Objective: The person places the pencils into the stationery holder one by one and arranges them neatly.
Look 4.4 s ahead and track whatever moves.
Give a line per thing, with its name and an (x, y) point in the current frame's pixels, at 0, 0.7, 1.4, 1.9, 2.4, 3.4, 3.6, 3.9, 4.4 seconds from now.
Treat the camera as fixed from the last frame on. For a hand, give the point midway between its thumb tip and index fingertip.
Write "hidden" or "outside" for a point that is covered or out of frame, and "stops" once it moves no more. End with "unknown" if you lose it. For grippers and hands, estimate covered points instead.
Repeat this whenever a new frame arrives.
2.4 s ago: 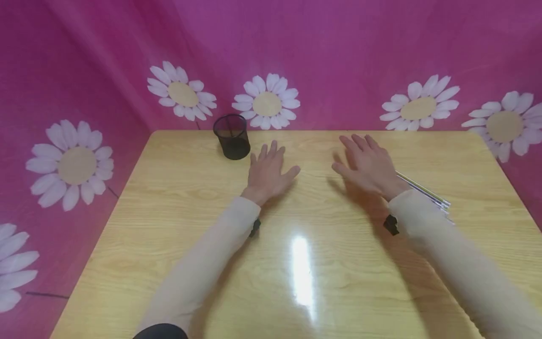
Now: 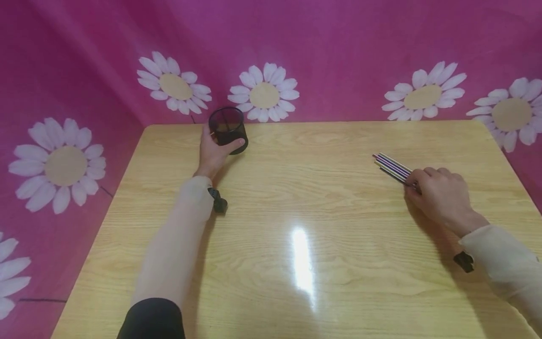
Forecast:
black mesh pencil holder: (229, 130) (231, 133) (265, 144) (291, 163) (306, 179) (307, 184) stops
black pencil: (410, 187) (410, 187) (410, 187) (410, 187) (410, 187) (405, 185) (405, 185) (402, 179) (384, 167)
left hand: (235, 132) (237, 134) (268, 145) (292, 165) (305, 182) (307, 187) stops
right hand: (406, 186) (406, 186) (407, 185) (407, 185) (407, 186) (403, 184) (403, 184) (401, 179) (382, 162)

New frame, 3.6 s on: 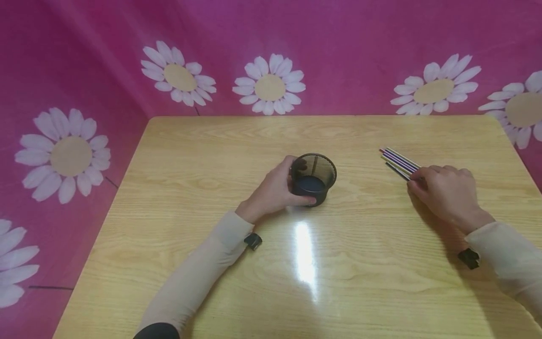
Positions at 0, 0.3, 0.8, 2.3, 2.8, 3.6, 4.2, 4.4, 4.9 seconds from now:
black pencil: (412, 182) (410, 176) (392, 162) (334, 137) (323, 152) (312, 163) (307, 163) (302, 163) (297, 163)
right hand: (410, 181) (409, 175) (390, 158) (337, 137) (327, 149) (316, 165) (312, 164) (307, 166) (302, 164)

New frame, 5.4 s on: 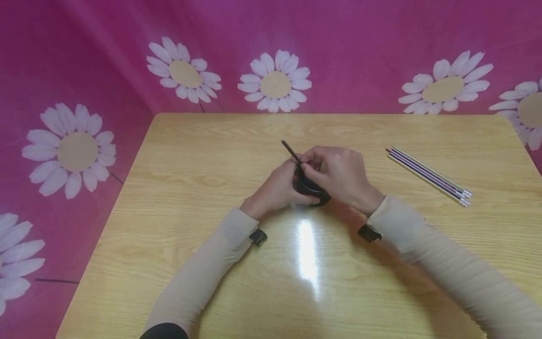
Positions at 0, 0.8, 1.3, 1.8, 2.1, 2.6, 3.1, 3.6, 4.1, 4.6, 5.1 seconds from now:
yellow pencil: (426, 182) (426, 182) (426, 182) (426, 182) (426, 182) (426, 182) (416, 172) (415, 173) (414, 174) (411, 169) (395, 160)
right hand: (305, 163) (326, 152) (357, 149) (384, 158) (399, 165) (414, 174) (418, 177) (417, 176) (416, 177) (411, 173) (398, 163)

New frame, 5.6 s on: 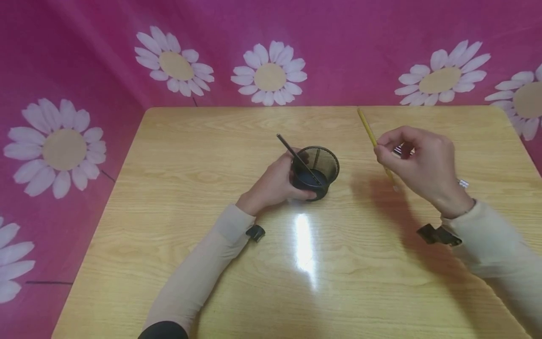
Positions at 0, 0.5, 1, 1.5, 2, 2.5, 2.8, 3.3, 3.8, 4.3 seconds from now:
yellow pencil: (378, 150) (353, 131) (331, 118) (317, 135) (308, 149) (304, 153) (302, 156) stops
right hand: (378, 148) (356, 133) (335, 122) (321, 134) (314, 148) (309, 152) (306, 154) (309, 154) (339, 139) (375, 148)

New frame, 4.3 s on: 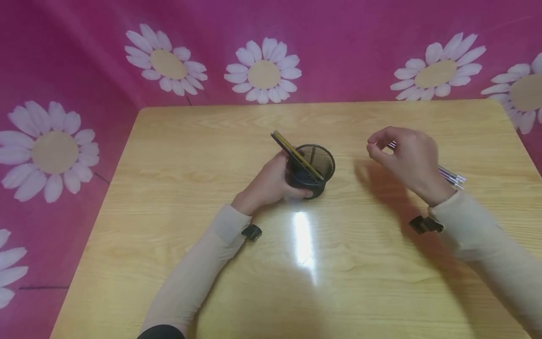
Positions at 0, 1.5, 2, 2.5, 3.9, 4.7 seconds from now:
dark blue pencil: hidden (407, 158) (406, 158) (393, 154) (345, 141) (322, 128)
right hand: (371, 145) (410, 160) (409, 160) (390, 151) (347, 139) (326, 126)

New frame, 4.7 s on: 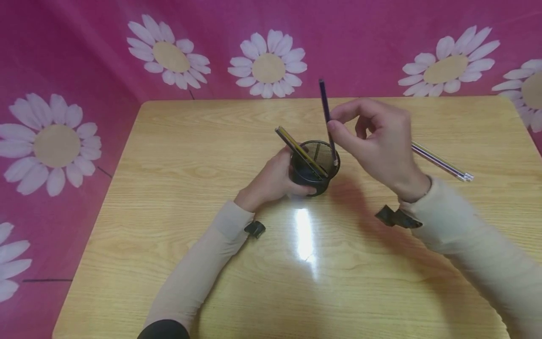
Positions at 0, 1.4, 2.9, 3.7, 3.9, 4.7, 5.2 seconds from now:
dark blue pencil: (329, 124) (306, 147) (303, 150) stops
right hand: (333, 123) (311, 145) (305, 148) (316, 144) (325, 141) (366, 137) (388, 142)

